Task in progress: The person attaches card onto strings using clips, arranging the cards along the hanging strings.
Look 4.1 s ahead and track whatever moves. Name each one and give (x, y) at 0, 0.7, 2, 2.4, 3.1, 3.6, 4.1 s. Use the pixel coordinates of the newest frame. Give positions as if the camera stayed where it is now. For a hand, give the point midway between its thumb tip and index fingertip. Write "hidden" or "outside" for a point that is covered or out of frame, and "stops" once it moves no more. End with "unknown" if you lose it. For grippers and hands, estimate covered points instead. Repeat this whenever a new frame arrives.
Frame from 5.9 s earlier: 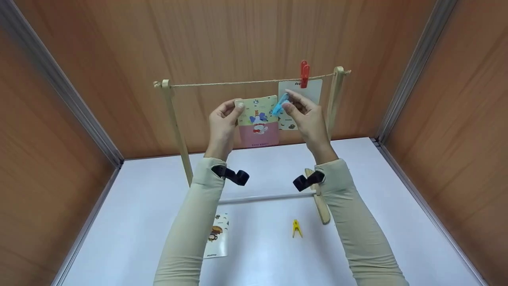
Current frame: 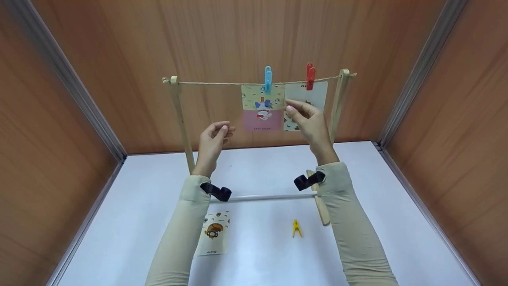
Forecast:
left hand: (224, 126) (223, 169) (214, 206) (214, 213) (214, 218) stops
right hand: (284, 104) (286, 145) (294, 199) (295, 210) (294, 225) (291, 231) (292, 231)

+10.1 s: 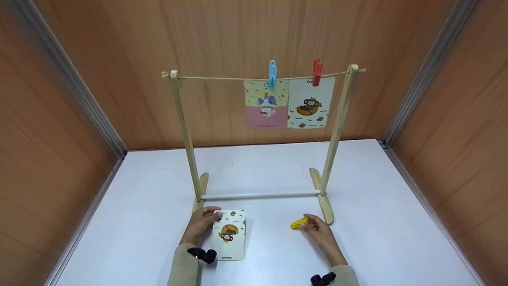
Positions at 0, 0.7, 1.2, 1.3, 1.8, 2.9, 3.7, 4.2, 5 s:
white monkey card: (229, 235) (228, 233) (228, 231) (229, 231) (227, 223) (228, 178) (226, 157) (227, 144) (224, 125)
yellow clothespin: (299, 223) (299, 222) (299, 222) (298, 221) (295, 215) (273, 182) (264, 151) (258, 131) (245, 100)
left hand: (218, 212) (219, 210) (217, 210) (217, 210) (215, 201) (211, 159) (207, 138) (208, 125) (204, 102)
right hand: (299, 220) (299, 218) (298, 217) (298, 218) (293, 210) (273, 178) (264, 146) (259, 126) (246, 93)

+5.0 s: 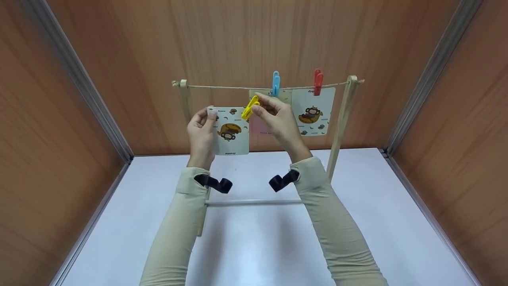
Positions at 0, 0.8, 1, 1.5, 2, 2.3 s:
white monkey card: (229, 131) (227, 121) (227, 119) (227, 115) stops
yellow clothespin: (250, 108) (245, 88) (242, 86) (239, 79) (237, 78) (234, 79)
left hand: (210, 110) (207, 99) (206, 97) (206, 93) stops
right hand: (251, 101) (245, 83) (243, 81) (240, 73) (237, 71) (234, 73)

